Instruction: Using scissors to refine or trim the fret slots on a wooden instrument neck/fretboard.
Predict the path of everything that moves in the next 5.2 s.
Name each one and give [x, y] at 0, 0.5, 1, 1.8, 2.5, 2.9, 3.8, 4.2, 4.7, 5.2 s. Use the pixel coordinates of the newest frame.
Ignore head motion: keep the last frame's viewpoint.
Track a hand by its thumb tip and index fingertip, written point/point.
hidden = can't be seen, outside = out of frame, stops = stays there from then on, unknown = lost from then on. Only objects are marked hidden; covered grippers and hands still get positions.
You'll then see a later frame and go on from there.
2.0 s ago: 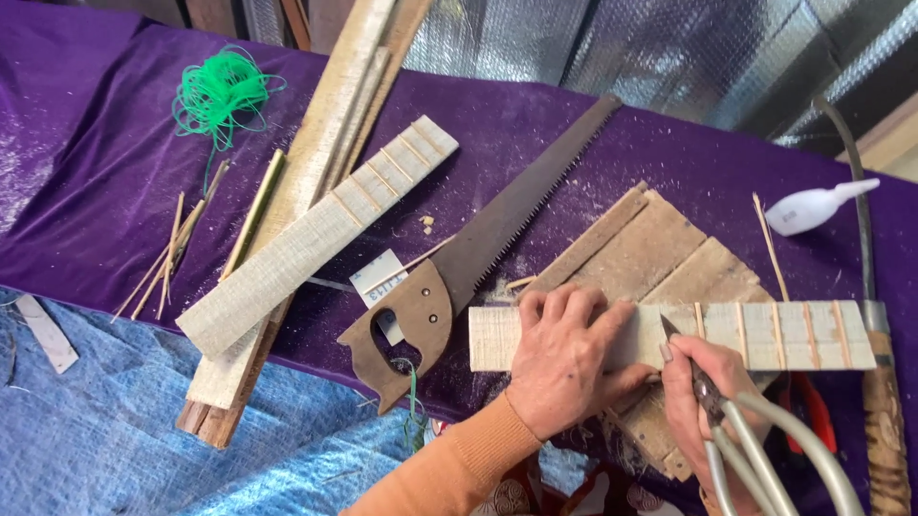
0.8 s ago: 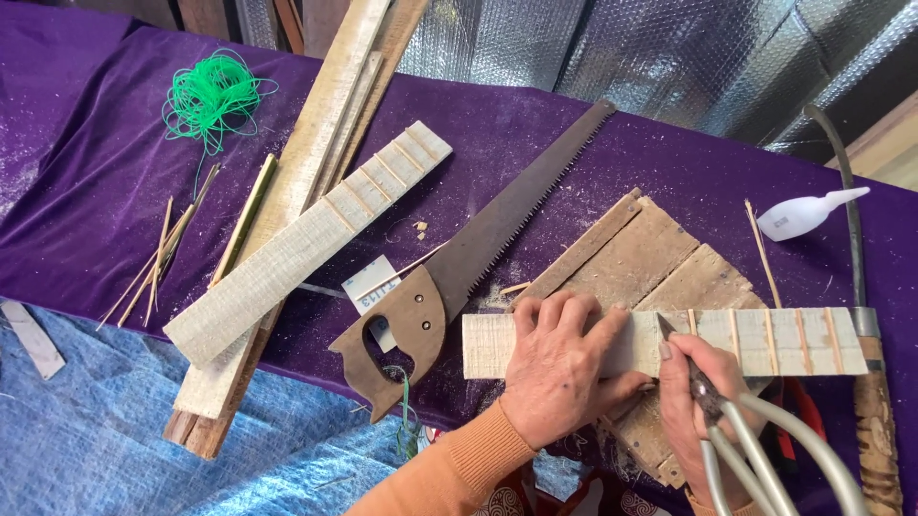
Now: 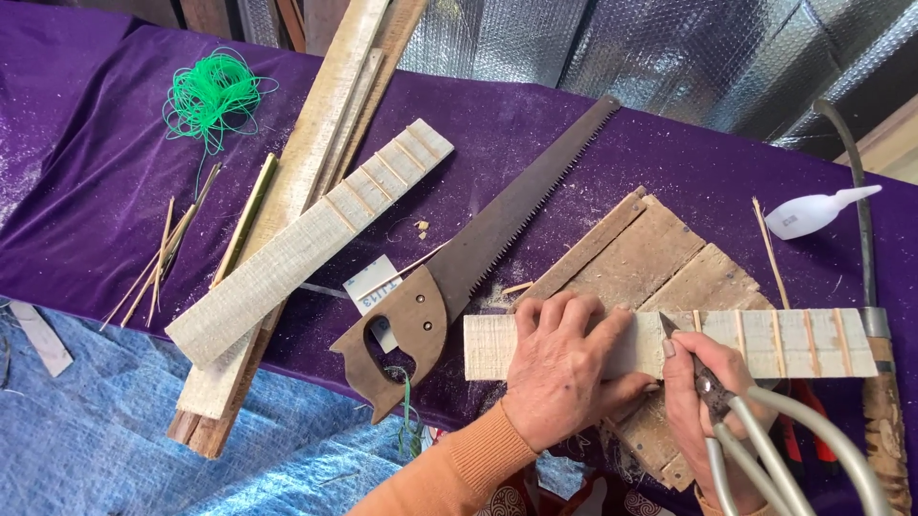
large metal scissors: [716, 397] [713, 408] [712, 434] [714, 488] [723, 483] [711, 482] [706, 473] [704, 475] [700, 481] [698, 455]
right hand: [673, 346]/[677, 339] [672, 355]/[673, 347] [678, 384]/[672, 378] [677, 429]/[669, 428] [680, 422]/[688, 408] [677, 420]/[678, 412] [670, 410]/[675, 405] [668, 412]/[672, 404] [663, 409]/[667, 406] [664, 390]/[662, 383]

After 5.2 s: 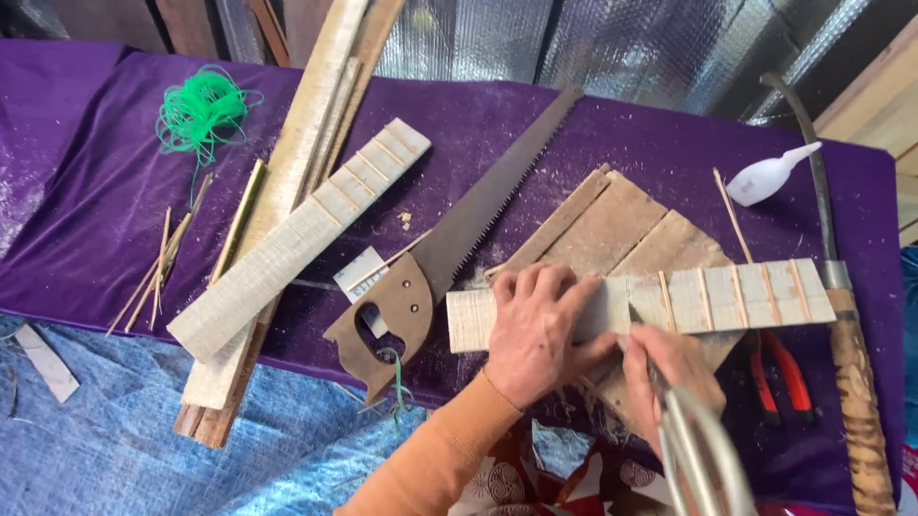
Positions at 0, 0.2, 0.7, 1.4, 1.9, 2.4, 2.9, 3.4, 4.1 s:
large metal scissors: [664, 398] [660, 398] [659, 407] [722, 466] outside [625, 451] [677, 418] [654, 398] [653, 394]
left hand: [623, 341]/[596, 277] [624, 344]/[596, 279] [624, 342]/[593, 281] [623, 344]/[606, 281] [649, 444]/[649, 470] [613, 376]/[627, 393] [638, 352]/[612, 285] [632, 327]/[610, 274] [633, 326]/[612, 280]
right hand: [631, 343]/[629, 337] [630, 344]/[629, 343] [628, 351]/[622, 352] [680, 424]/[680, 397] [620, 489]/[634, 440] outside/[632, 485] [706, 484]/[676, 419] [696, 448]/[670, 401] [699, 446]/[675, 391]

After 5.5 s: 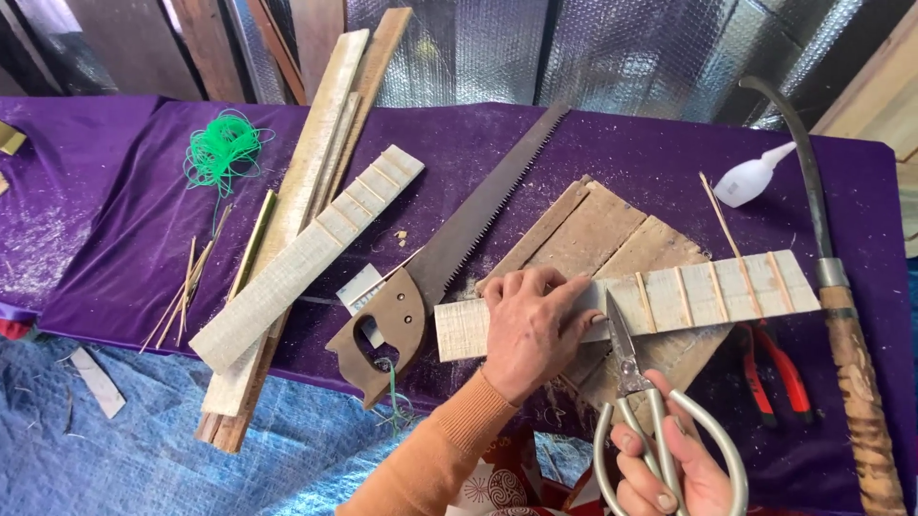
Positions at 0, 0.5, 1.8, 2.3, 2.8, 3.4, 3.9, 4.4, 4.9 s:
large metal scissors: [631, 378] [633, 370] [699, 428] [671, 454] [729, 452] [693, 333] [681, 325] [670, 329] [666, 336]
left hand: [598, 314]/[588, 279] [598, 311]/[589, 280] [635, 363]/[611, 320] [639, 413]/[661, 405] [681, 391]/[697, 397] [608, 335]/[573, 275] [609, 329]/[577, 271] stops
right hand: [669, 426]/[651, 376] [673, 417]/[654, 367] [716, 436]/[692, 497] [703, 442]/[645, 458] [686, 401]/[691, 396] [647, 301]/[645, 296] [638, 294]/[638, 287] [632, 297]/[635, 289] [630, 302]/[636, 296]

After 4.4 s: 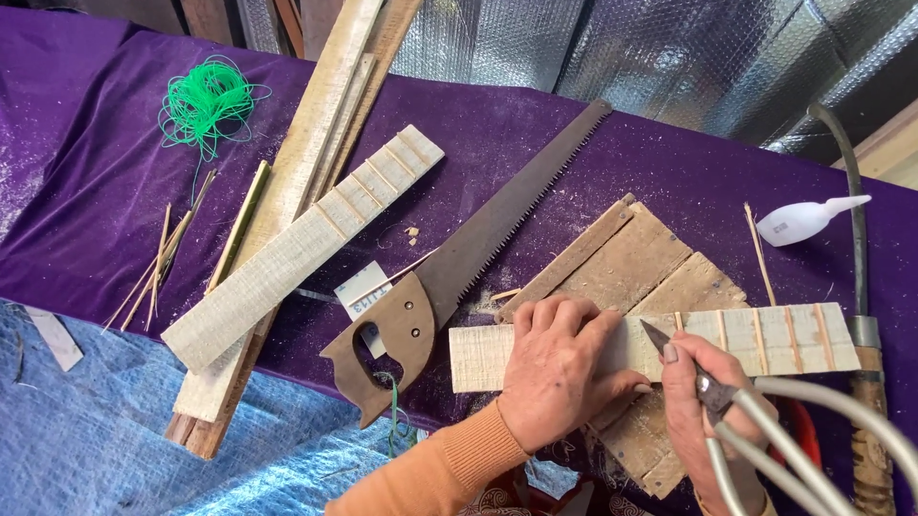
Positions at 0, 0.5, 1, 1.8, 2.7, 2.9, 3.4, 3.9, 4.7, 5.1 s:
large metal scissors: [714, 396] [710, 404] [716, 430] [720, 398] [720, 436] [722, 450] [718, 454] [719, 480] [703, 495] [696, 498]
left hand: [650, 383]/[616, 318] [650, 384]/[617, 314] [651, 386]/[616, 317] [648, 387]/[619, 316] [651, 387]/[619, 316] [652, 390]/[620, 318] [649, 394]/[620, 315] [654, 399]/[623, 319] [643, 402]/[628, 319] [644, 402]/[630, 321]
right hand: [675, 352]/[677, 341] [673, 359]/[679, 350] [676, 386]/[679, 373] [677, 359]/[676, 350] [676, 386]/[679, 379] [680, 394]/[679, 391] [675, 401]/[680, 395] [679, 425]/[678, 420] [671, 441]/[670, 426] [664, 444]/[667, 428]

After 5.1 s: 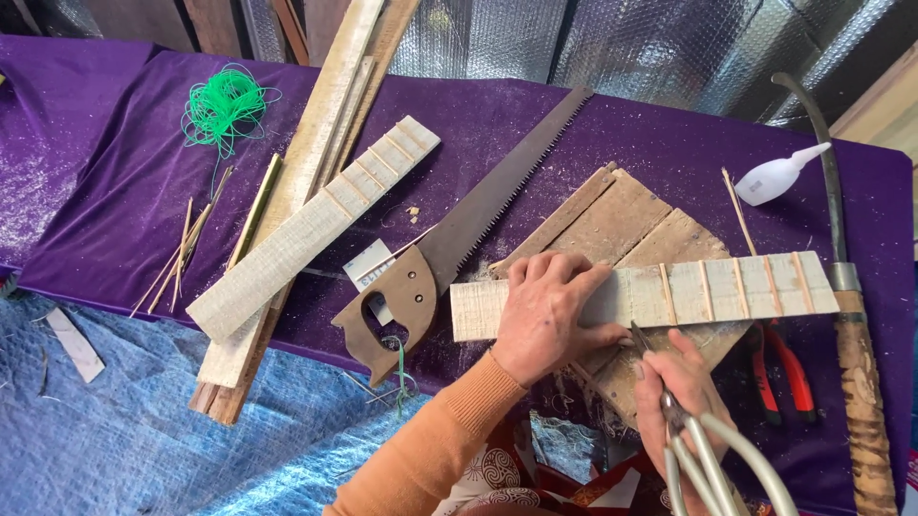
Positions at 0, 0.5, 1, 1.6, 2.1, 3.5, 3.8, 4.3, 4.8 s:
large metal scissors: [676, 416] [669, 393] [671, 409] [669, 407] [663, 413] [691, 414] [682, 362] [666, 345] [664, 344]
right hand: [644, 370]/[647, 358] [635, 350]/[635, 352] [638, 367]/[643, 351] [638, 367]/[641, 352] [636, 371]/[641, 363] [655, 376]/[644, 363] [649, 325]/[647, 313] [635, 310]/[638, 301] [630, 313]/[635, 298]

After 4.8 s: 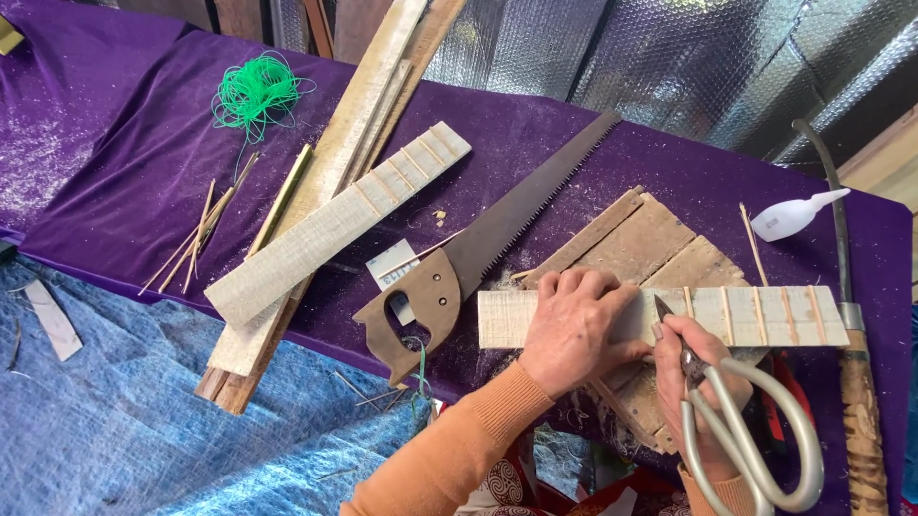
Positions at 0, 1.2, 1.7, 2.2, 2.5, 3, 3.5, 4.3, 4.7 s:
large metal scissors: [693, 368] [742, 455] [710, 427] [715, 422] [712, 428] [707, 431] [701, 436] [707, 429] [722, 443]
right hand: [661, 336]/[666, 321] [698, 407]/[699, 390] [676, 384]/[678, 372] [677, 382]/[680, 373] [678, 386]/[679, 378] [674, 386]/[678, 373] [672, 393]/[674, 380] [675, 387]/[675, 376] [683, 403]/[679, 386]

